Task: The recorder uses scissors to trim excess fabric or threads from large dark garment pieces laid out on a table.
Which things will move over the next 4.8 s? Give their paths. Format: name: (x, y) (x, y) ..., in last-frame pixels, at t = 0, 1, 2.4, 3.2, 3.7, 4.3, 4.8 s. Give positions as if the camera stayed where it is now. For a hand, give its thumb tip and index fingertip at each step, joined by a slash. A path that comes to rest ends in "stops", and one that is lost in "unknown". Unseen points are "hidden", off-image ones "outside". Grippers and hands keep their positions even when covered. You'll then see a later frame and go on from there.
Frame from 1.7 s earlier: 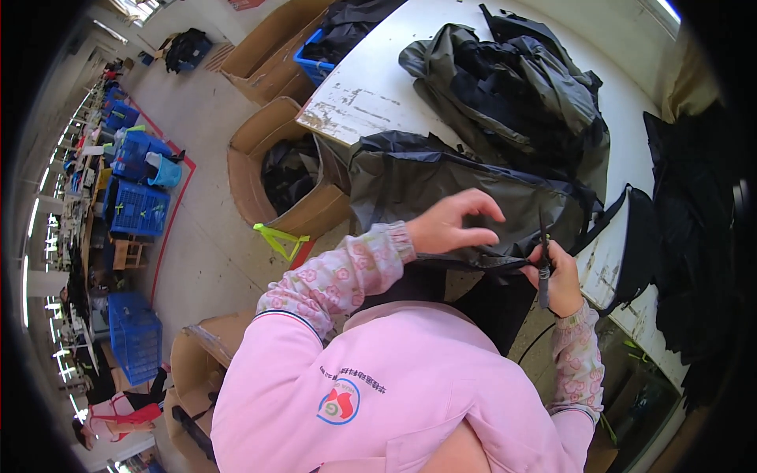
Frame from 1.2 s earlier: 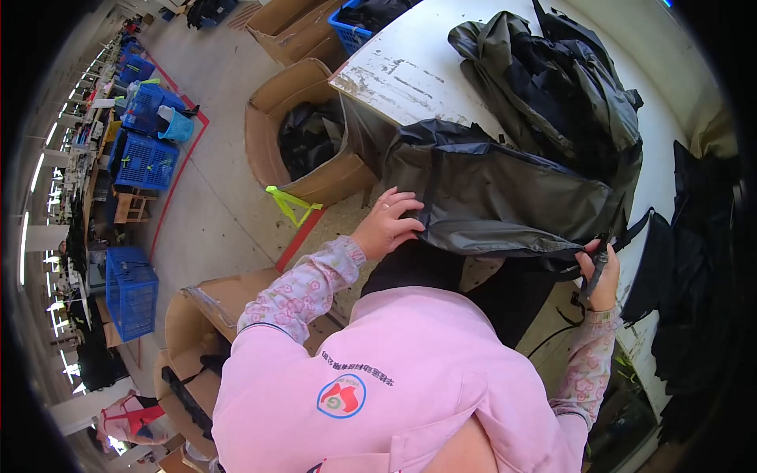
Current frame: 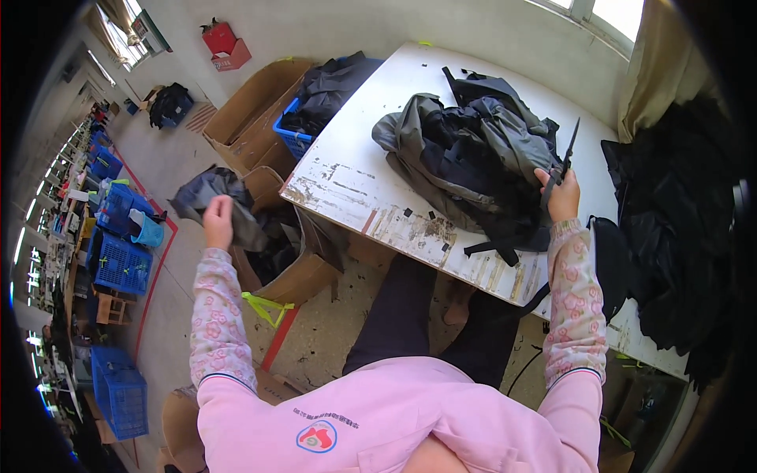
black-handled scissors: (561, 171) (710, 290) (556, 328) (575, 314) (575, 323) (572, 317) (583, 320)
olive and black fabric bag piece: (485, 154) (575, 355) (494, 269) (483, 291) (483, 296) (472, 286) (478, 300)
left hand: (230, 206)/(230, 203) (515, 297)/(535, 272) (487, 218)/(496, 192) (446, 246)/(450, 242) (430, 268)/(437, 254) (446, 265)/(444, 254) (461, 259)/(456, 246)
right hand: (538, 170)/(553, 172) (673, 322)/(692, 295) (536, 342)/(546, 327) (565, 318)/(574, 308) (558, 325)/(570, 316) (560, 321)/(570, 314) (573, 317)/(581, 303)

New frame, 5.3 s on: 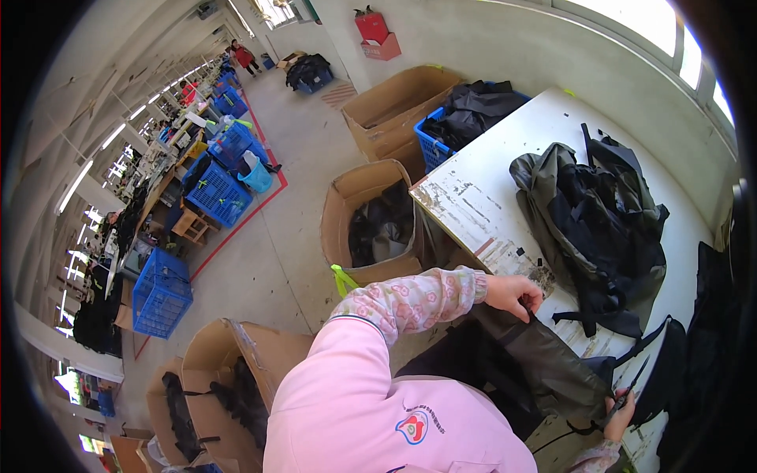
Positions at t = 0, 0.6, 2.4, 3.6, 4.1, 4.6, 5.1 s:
black-handled scissors: (621, 399) (595, 344) (585, 385) (607, 387) (607, 388) (580, 379) (578, 383)
olive and black fabric bag piece: (538, 361) (547, 344) (549, 290) (548, 295) (550, 293) (545, 283) (545, 284)
left hand: (524, 327)/(532, 315) (539, 313)/(549, 306) (532, 329)/(537, 324) (501, 278)/(499, 252) (545, 355)/(548, 353) stops
right hand: (610, 402)/(620, 396) (580, 365)/(609, 346) (568, 382)/(584, 388) (590, 379)/(598, 384) (590, 381)/(598, 386) (564, 405)/(596, 395) (565, 407)/(594, 401)

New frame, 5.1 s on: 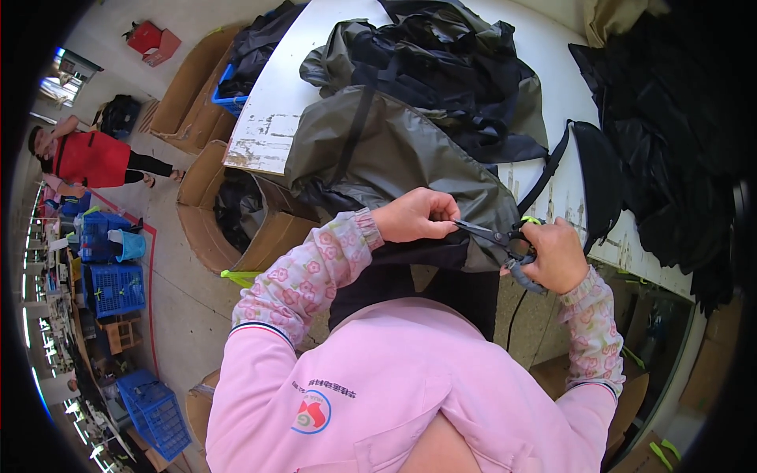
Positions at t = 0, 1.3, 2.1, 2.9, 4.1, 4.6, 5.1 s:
black-handled scissors: (504, 240) (444, 83) hidden hidden (509, 235) (559, 221) (536, 214)
olive and black fabric bag piece: (432, 73) (404, 64) (676, 274) (683, 239) (412, 229) (420, 235) (416, 214)
left hand: (452, 232)/(452, 229) (298, 135)/(284, 104) (524, 144)/(527, 110) (584, 166)/(573, 102) (363, 219)/(365, 188) (326, 199)/(318, 188) (311, 174)/(302, 167)
right hand: (506, 272)/(536, 249) (438, 92)/(448, 79) unknown

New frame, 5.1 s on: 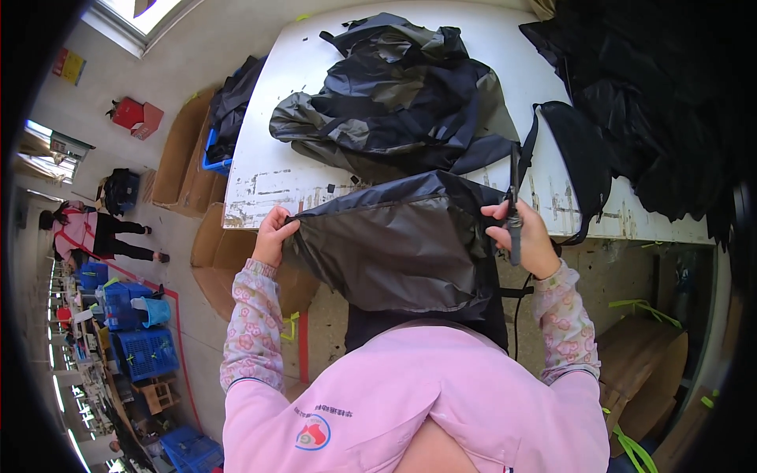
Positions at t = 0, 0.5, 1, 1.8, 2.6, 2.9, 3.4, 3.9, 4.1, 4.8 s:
black-handled scissors: (513, 213) (472, 209) (519, 209) (389, 218) (391, 222) (397, 222) stops
olive and black fabric bag piece: (396, 242) (389, 246) (410, 256) (379, 274) (386, 280) stops
left hand: (298, 224)/(289, 220) (299, 228)/(290, 223) (327, 225)/(315, 217) (340, 249)/(336, 234) (347, 250)/(344, 235) (347, 251)/(343, 236) (348, 250)/(342, 241) stops
right hand: (491, 231)/(503, 220) (464, 214)/(472, 200) (511, 224)/(519, 210) (409, 242)/(414, 198) (409, 245)/(412, 203) (424, 233)/(420, 205) (418, 248)/(427, 210) (410, 255)/(415, 213) (413, 251)/(421, 216) (415, 254)/(424, 217)

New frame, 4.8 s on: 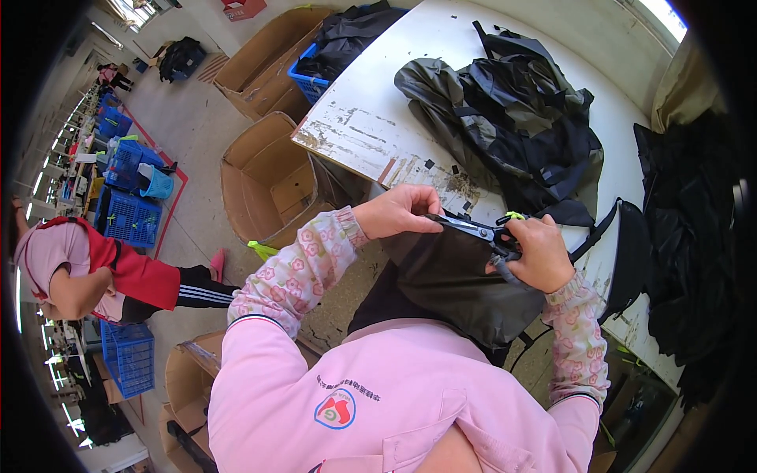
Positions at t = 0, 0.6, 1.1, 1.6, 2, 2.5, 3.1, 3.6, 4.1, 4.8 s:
black-handled scissors: (490, 235) (489, 238) (491, 239) (491, 241) (491, 243) (496, 248) (548, 267) (566, 276) (562, 281) (555, 286)
olive and black fabric bag piece: (459, 279) (458, 280) (458, 281) (458, 281) (458, 283) (461, 287) (463, 261) (472, 272) (474, 284) (461, 280)
left hand: (437, 232)/(430, 218) (441, 234)/(434, 221) (443, 238)/(436, 223) (441, 242)/(432, 223) (440, 246)/(432, 224) (442, 248)/(433, 227) (399, 186)/(390, 173) (512, 257)/(517, 248) (527, 276)/(525, 269) (524, 279)/(523, 271)
right hand: (491, 268)/(516, 241) (491, 271)/(514, 244) (491, 273)/(516, 248) (494, 277)/(518, 249) (493, 280)/(517, 253) (497, 279)/(523, 258) (539, 274)/(552, 265) (546, 284)/(556, 278) (550, 289)/(557, 283) (548, 309)/(573, 291)

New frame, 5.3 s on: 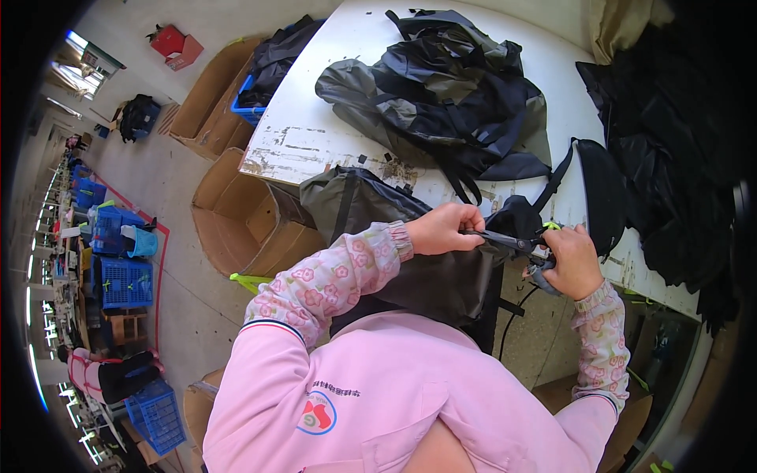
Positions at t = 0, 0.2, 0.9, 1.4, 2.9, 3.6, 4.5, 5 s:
black-handled scissors: (525, 247) (527, 247) (527, 261) hidden (541, 185) (551, 227) (550, 244) (546, 244)
olive and black fabric bag piece: (420, 263) (422, 262) (431, 255) (396, 237) (427, 195) (436, 206) (418, 202) (433, 207)
left hand: (480, 245)/(476, 237) (482, 245)/(477, 238) (480, 219)/(474, 203) (325, 244)/(317, 247) (356, 204)/(348, 179) (359, 189)/(354, 183) (309, 199)/(305, 195) (336, 226)/(343, 206)
right hand: (538, 267)/(554, 252) (550, 262)/(557, 250) (514, 260)/(515, 254) (497, 271)/(507, 269) (528, 182)/(541, 180) (530, 228)/(545, 218) (537, 236)/(546, 233) (532, 240)/(541, 238)

